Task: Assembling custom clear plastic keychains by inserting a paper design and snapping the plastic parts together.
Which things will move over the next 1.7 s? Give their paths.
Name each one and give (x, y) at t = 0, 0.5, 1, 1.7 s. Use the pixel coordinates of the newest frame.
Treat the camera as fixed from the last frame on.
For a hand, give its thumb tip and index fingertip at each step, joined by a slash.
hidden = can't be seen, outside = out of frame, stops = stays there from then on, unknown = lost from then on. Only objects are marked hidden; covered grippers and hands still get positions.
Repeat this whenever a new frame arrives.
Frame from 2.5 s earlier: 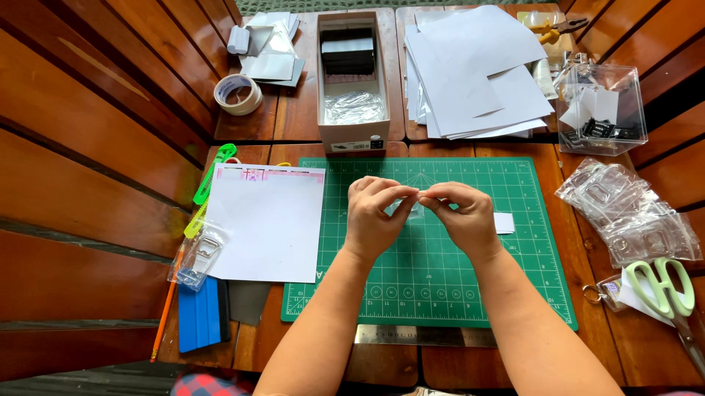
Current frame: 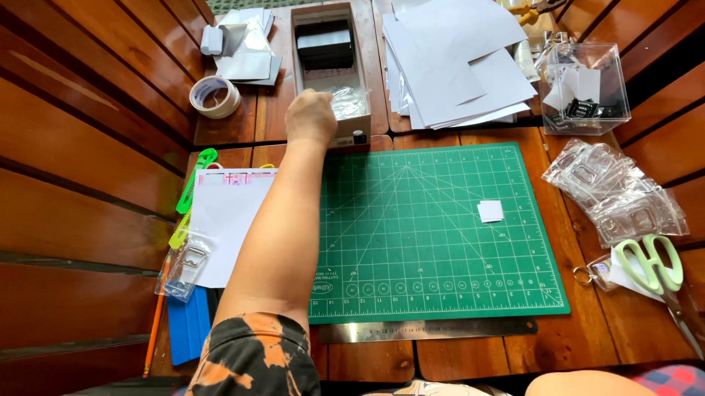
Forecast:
clear keychain blank in plastic wrapper: (587, 172) (587, 172) (587, 174) (610, 147)
left hand: (328, 99)/(329, 97) (347, 116)/(339, 118) (374, 223)/(374, 212) (372, 224)/(374, 219)

